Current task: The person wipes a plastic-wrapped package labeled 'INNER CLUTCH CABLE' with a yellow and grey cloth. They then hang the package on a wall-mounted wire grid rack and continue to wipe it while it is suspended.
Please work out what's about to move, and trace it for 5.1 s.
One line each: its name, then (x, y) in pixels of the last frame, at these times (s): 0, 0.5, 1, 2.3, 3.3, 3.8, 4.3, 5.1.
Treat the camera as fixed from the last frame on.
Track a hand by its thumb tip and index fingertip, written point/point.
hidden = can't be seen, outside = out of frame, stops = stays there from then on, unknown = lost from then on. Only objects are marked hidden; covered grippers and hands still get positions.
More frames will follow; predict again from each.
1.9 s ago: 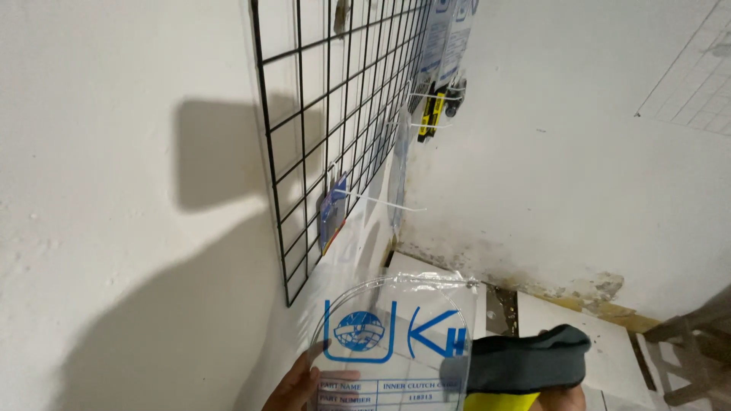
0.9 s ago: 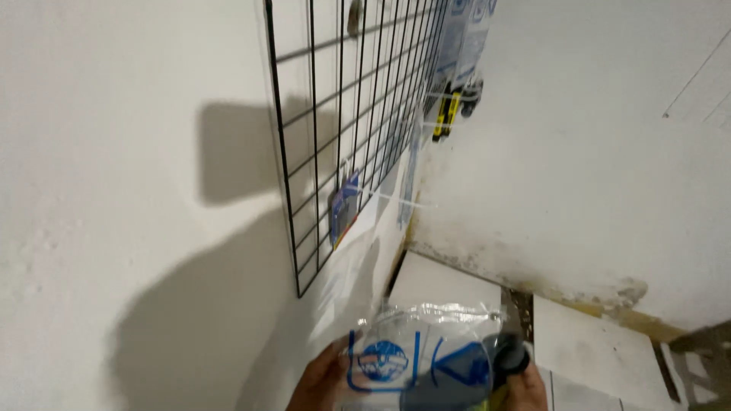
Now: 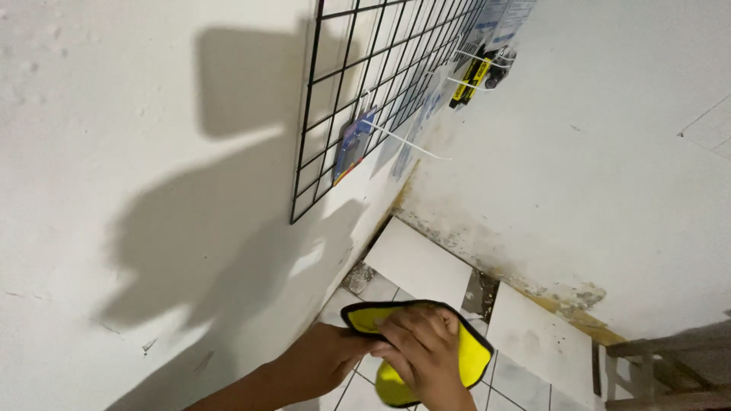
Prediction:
clear plastic clutch cable package with blue print: (385, 334) (383, 344) (334, 360) (350, 335) (324, 332) (323, 328) (322, 324) (316, 316)
yellow and grey cloth: (440, 348) (426, 344) (403, 366) (400, 344) (377, 333) (353, 322) (370, 335) (361, 319)
left hand: (363, 357)/(379, 352) (336, 355)/(368, 328) (323, 358)/(338, 344) (346, 314)/(349, 305) (347, 286)/(348, 283) (336, 298)/(338, 289) (339, 282)/(340, 278) (339, 263)/(342, 264)
right hand: (367, 355)/(377, 323) (448, 329)/(440, 302) (376, 342)/(382, 315) (395, 319)/(401, 308) (388, 310)/(388, 294) (365, 302)/(367, 270) (381, 310)/(380, 293) (373, 288)/(370, 270)

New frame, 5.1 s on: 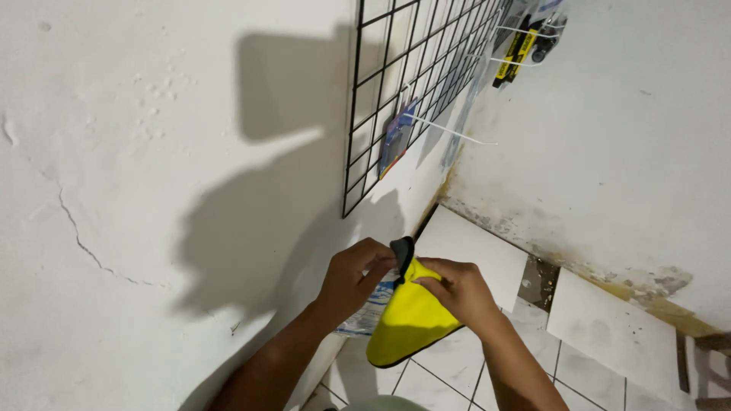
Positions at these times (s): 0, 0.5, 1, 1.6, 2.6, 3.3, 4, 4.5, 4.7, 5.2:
clear plastic clutch cable package with blue print: (368, 311) (391, 301) (399, 305) (409, 294) (385, 329) (397, 325) (412, 320) (397, 317) (404, 307) (390, 293)
yellow and grey cloth: (411, 313) (449, 304) (451, 309) (452, 306) (429, 327) (403, 325) (443, 341) (417, 336) (434, 322) (391, 326)
left hand: (386, 259)/(389, 259) (362, 264)/(370, 265) (335, 273)/(342, 278) (351, 252)/(357, 262) (395, 298)/(394, 289) (411, 291)/(412, 285) (413, 294)/(417, 288) (405, 294)/(406, 291) (396, 283)/(398, 282) (384, 282)/(388, 277)
right hand: (421, 282)/(417, 264) (470, 284)/(466, 271) (498, 279)/(498, 267) (488, 268)/(483, 257) (417, 298)/(413, 289) (419, 301)/(422, 280) (458, 325)/(454, 311) (430, 317)/(432, 303) (448, 310)/(448, 297) (408, 299)/(414, 284)

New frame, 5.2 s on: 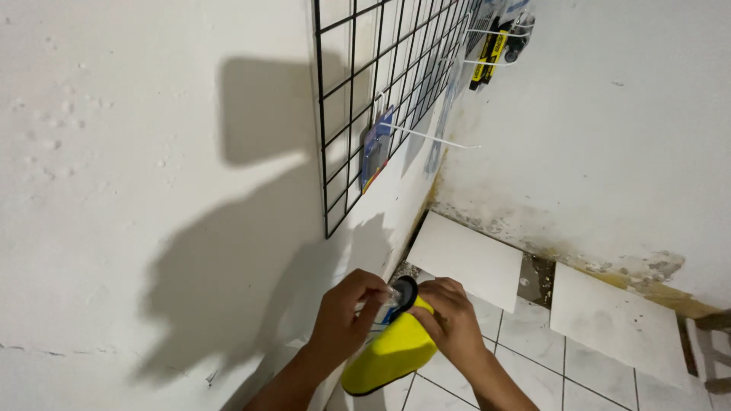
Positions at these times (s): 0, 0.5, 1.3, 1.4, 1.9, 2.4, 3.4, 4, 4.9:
clear plastic clutch cable package with blue print: (388, 311) (393, 331) (374, 331) (381, 332) (405, 337) (409, 340) (419, 326) (418, 322) (437, 314)
yellow and grey cloth: (394, 345) (456, 346) (412, 348) (435, 349) (477, 355) (478, 352) (550, 350) (519, 343) (485, 334)
left hand: (382, 299)/(385, 294) (353, 287)/(354, 284) (356, 304)/(357, 300) (353, 302)/(354, 298) (329, 296)/(331, 293) (313, 308)/(319, 305) (296, 301)/(301, 298) (289, 300)/(293, 298) (445, 289)/(438, 245)
right hand: (409, 314)/(413, 298) (465, 312)/(464, 299) (416, 317)/(418, 299) (435, 320)/(436, 302) (493, 319)/(490, 304) (516, 296)/(509, 291) (616, 315)/(624, 286) (537, 359)/(576, 278) (482, 307)/(481, 294)

